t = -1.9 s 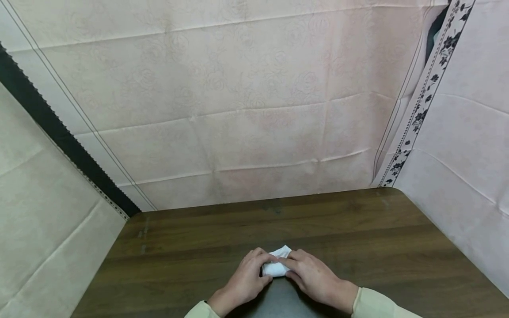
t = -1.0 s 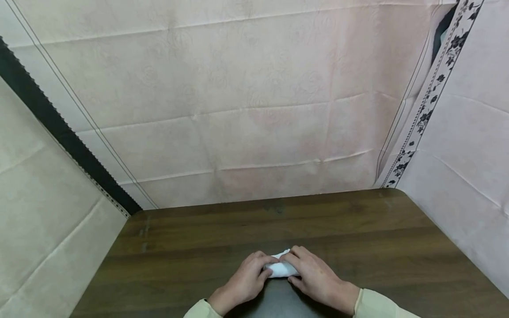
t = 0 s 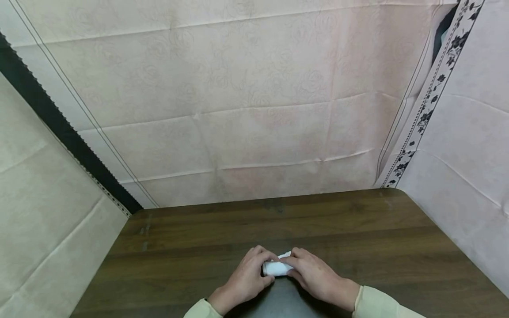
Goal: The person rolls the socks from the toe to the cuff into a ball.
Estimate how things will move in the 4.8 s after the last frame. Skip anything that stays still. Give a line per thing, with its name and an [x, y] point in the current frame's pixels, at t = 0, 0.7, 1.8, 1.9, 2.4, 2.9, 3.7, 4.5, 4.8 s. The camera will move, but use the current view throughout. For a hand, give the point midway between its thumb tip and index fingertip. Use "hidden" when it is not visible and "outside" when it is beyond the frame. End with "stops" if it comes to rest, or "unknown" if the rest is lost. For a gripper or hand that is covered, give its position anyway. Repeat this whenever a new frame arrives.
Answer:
left hand: [276, 271] [276, 269] [275, 265] [275, 265] [276, 264] [275, 262] [276, 263] [275, 249] [274, 250]

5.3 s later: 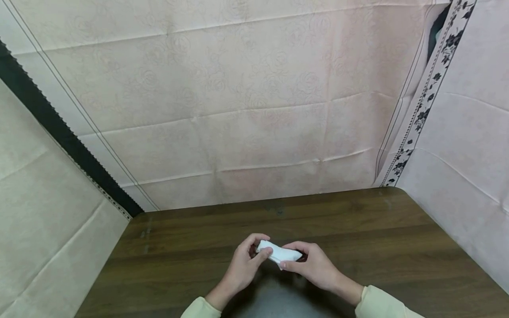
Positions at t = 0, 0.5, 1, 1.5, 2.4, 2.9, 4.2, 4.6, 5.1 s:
left hand: [269, 244] [268, 250] [269, 248] [262, 241] [265, 234] [268, 234] [271, 236] [274, 241] [280, 251]
right hand: [278, 258] [282, 256] [279, 256] [281, 250] [276, 251] [274, 252] [272, 239] [274, 235] [275, 232]

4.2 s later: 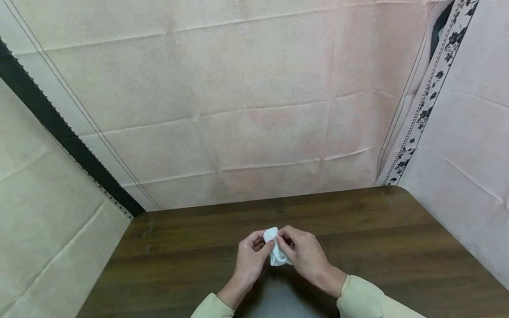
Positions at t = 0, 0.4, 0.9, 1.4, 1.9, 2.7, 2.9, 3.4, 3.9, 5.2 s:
left hand: [272, 235] [275, 241] [281, 251] [271, 240] [271, 237] [266, 234] stops
right hand: [274, 239] [275, 235] [276, 232] [275, 233] [280, 245] [274, 251] [269, 256] [271, 250] [272, 243] [277, 247]

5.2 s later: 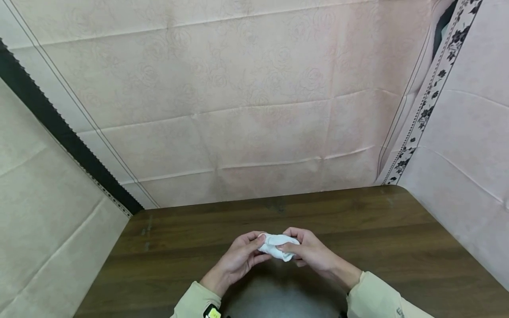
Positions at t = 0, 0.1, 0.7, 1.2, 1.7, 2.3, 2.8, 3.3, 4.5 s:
left hand: [266, 237] [266, 237] [259, 233] [261, 235] [264, 239] [272, 244] [280, 244] [274, 242] [268, 238]
right hand: [277, 246] [277, 247] [278, 251] [282, 246] [287, 242] [293, 239] [292, 243] [281, 244] [278, 240]

